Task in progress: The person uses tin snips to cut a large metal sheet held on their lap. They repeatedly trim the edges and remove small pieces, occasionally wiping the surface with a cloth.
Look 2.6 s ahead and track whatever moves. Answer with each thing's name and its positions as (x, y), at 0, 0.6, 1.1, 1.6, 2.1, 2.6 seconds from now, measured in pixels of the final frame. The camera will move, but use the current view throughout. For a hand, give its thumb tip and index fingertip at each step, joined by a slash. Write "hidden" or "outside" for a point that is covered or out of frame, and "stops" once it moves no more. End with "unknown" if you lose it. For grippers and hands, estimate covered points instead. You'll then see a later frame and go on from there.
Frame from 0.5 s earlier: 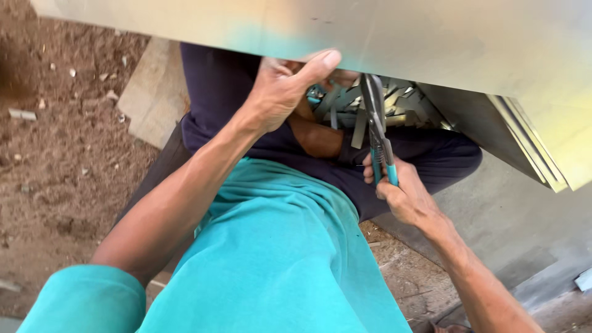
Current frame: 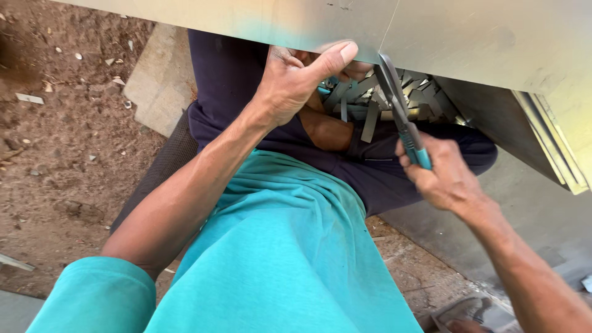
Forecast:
large metal sheet: (361, 28) outside outside (404, 9) outside outside
tin snips with teal handles: (402, 118) (392, 122) (407, 111) (360, 175) stops
left hand: (345, 58)/(353, 52) (419, 72)/(419, 65) (423, 43)/(421, 42) (468, 46)/(455, 27) (479, 67)/(466, 47) (303, 54)/(283, 54)
right hand: (410, 165)/(403, 154) (361, 177)/(357, 163) (419, 167)/(425, 165) (404, 221)/(402, 216) (406, 232)/(408, 234) (433, 151)/(455, 147)

